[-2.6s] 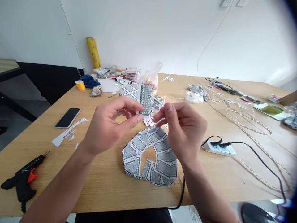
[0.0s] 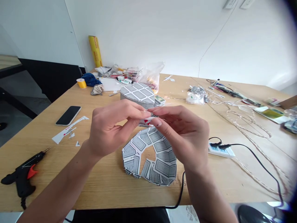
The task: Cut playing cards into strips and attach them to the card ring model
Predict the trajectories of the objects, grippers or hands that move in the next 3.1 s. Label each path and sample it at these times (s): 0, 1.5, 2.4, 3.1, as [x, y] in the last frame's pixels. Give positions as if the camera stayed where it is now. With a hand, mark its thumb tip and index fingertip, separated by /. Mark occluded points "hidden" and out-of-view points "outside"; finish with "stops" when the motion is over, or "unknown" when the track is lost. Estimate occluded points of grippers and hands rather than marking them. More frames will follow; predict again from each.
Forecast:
left hand: [143, 115]/[152, 119] [153, 123]/[155, 115] [154, 120]/[154, 115] [153, 116]/[156, 113]
right hand: [151, 123]/[154, 112] [153, 122]/[152, 113] [158, 122]/[154, 114] [157, 119]/[153, 111]

